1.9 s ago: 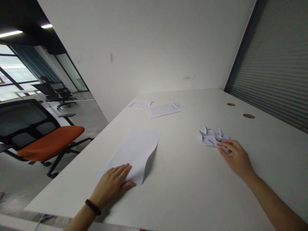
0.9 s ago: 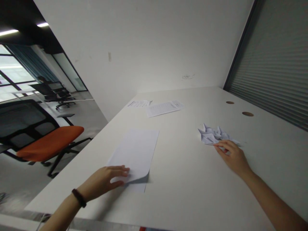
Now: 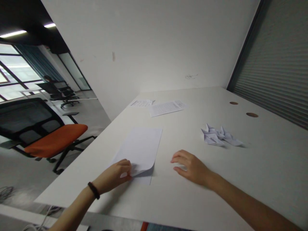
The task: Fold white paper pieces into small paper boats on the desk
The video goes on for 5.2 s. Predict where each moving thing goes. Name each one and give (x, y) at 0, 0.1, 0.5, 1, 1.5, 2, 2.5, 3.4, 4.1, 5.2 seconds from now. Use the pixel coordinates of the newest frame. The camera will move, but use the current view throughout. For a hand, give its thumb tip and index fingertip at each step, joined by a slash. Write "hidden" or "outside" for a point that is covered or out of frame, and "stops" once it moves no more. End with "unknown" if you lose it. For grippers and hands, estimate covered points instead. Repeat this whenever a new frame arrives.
white paper sheet: (139, 152) (139, 152) (139, 153) (139, 151) (152, 143) (189, 171) (183, 152) stops
left hand: (132, 176)/(129, 179) (132, 176)/(129, 178) (134, 182)/(131, 178) (133, 173)/(131, 177) (133, 158)/(135, 155) (160, 170)/(170, 171) (163, 157)/(159, 164) (161, 157)/(163, 154) (162, 155)/(165, 154) (160, 154)/(164, 153)
right hand: (175, 167)/(171, 163) (158, 171)/(155, 164) (142, 179)/(143, 170) (145, 177)/(143, 174) (180, 154)/(176, 153) (210, 179)/(202, 171) (204, 157)/(208, 166) (205, 158)/(208, 163) stops

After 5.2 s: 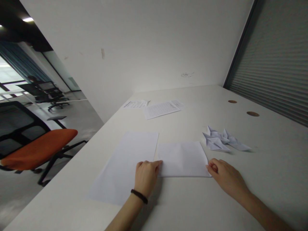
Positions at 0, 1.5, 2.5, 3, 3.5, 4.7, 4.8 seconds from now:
white paper sheet: (182, 160) (183, 158) (183, 161) (183, 168) (187, 178) (185, 164) (185, 162)
left hand: (158, 164)/(162, 163) (181, 177)/(185, 166) (177, 212)/(174, 177) (180, 197)/(173, 170) (191, 216)/(181, 188) (170, 169)/(172, 165) (170, 167)/(172, 166)
right hand: (209, 166)/(211, 171) (209, 167)/(199, 160) (212, 205)/(207, 175) (203, 196)/(197, 181) (223, 230)/(200, 182) (201, 163)/(200, 163) (200, 163)/(199, 163)

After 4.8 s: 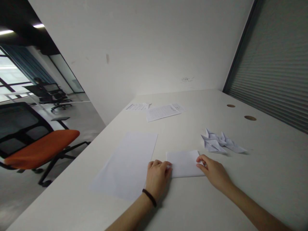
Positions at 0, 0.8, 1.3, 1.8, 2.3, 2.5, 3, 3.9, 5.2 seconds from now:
white paper sheet: (184, 164) (183, 164) (184, 162) (183, 165) (176, 163) (177, 164) (182, 169) (179, 165) (176, 166)
left hand: (170, 168)/(172, 167) (168, 164)/(170, 162) (192, 195)/(188, 169) (189, 209)/(178, 171) (169, 173)/(166, 153) (170, 174)/(167, 153) (169, 161)/(167, 150) (179, 187)/(185, 171) (178, 199)/(183, 185)
right hand: (199, 164)/(198, 164) (198, 163)/(198, 166) (197, 161)/(197, 162) (201, 195)/(197, 170) (188, 178)/(176, 152) (189, 180)/(176, 155) (184, 162)/(179, 158) (194, 171)/(195, 175) (190, 164)/(190, 166)

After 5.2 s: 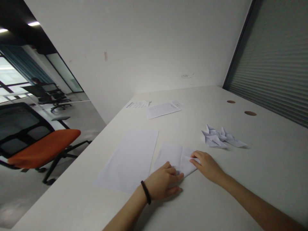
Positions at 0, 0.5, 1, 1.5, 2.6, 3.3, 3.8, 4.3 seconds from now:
right hand: (191, 159)/(192, 161) (191, 158)/(192, 161) (191, 159)/(192, 161) (192, 161)/(186, 152) (188, 158)/(188, 157) (185, 170)/(180, 158) (188, 175)/(181, 166) (186, 174)/(182, 156)

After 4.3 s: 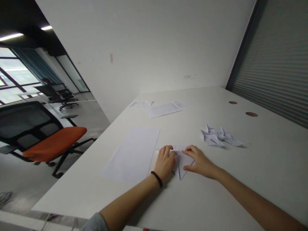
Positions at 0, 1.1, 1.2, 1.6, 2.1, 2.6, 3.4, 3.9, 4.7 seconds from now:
white paper sheet: (180, 160) (179, 161) (179, 161) (179, 161) (180, 160) (183, 160) (182, 170) (184, 171) (186, 166)
left hand: (173, 157)/(177, 155) (179, 167)/(179, 154) (179, 167)/(179, 154) (182, 171)/(180, 155) (183, 173)/(179, 155) (177, 166)/(181, 159) (184, 190)/(180, 164) (183, 189)/(182, 163) (184, 180)/(185, 163)
right hand: (184, 169)/(182, 153) (183, 154)/(182, 154) (182, 154)/(181, 154) (182, 152)/(181, 154) (184, 160)/(184, 147) (186, 164)/(192, 160) (189, 182)/(185, 160) (194, 186)/(185, 164) (198, 181)/(193, 172)

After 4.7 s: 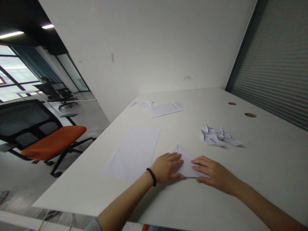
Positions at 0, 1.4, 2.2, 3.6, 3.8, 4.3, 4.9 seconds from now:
white paper sheet: (186, 164) (183, 159) (183, 157) (190, 157) stops
left hand: (183, 178)/(184, 162) (171, 173)/(175, 159) (170, 162)/(172, 164) (184, 171)/(184, 152) (183, 170)/(185, 146) (188, 170)/(187, 151) (184, 152)/(185, 143)
right hand: (197, 179)/(192, 170) (197, 170)/(193, 158) (197, 168)/(191, 160) (211, 170)/(202, 153) (209, 170)/(201, 156) (210, 166)/(201, 153) (202, 160)/(196, 152)

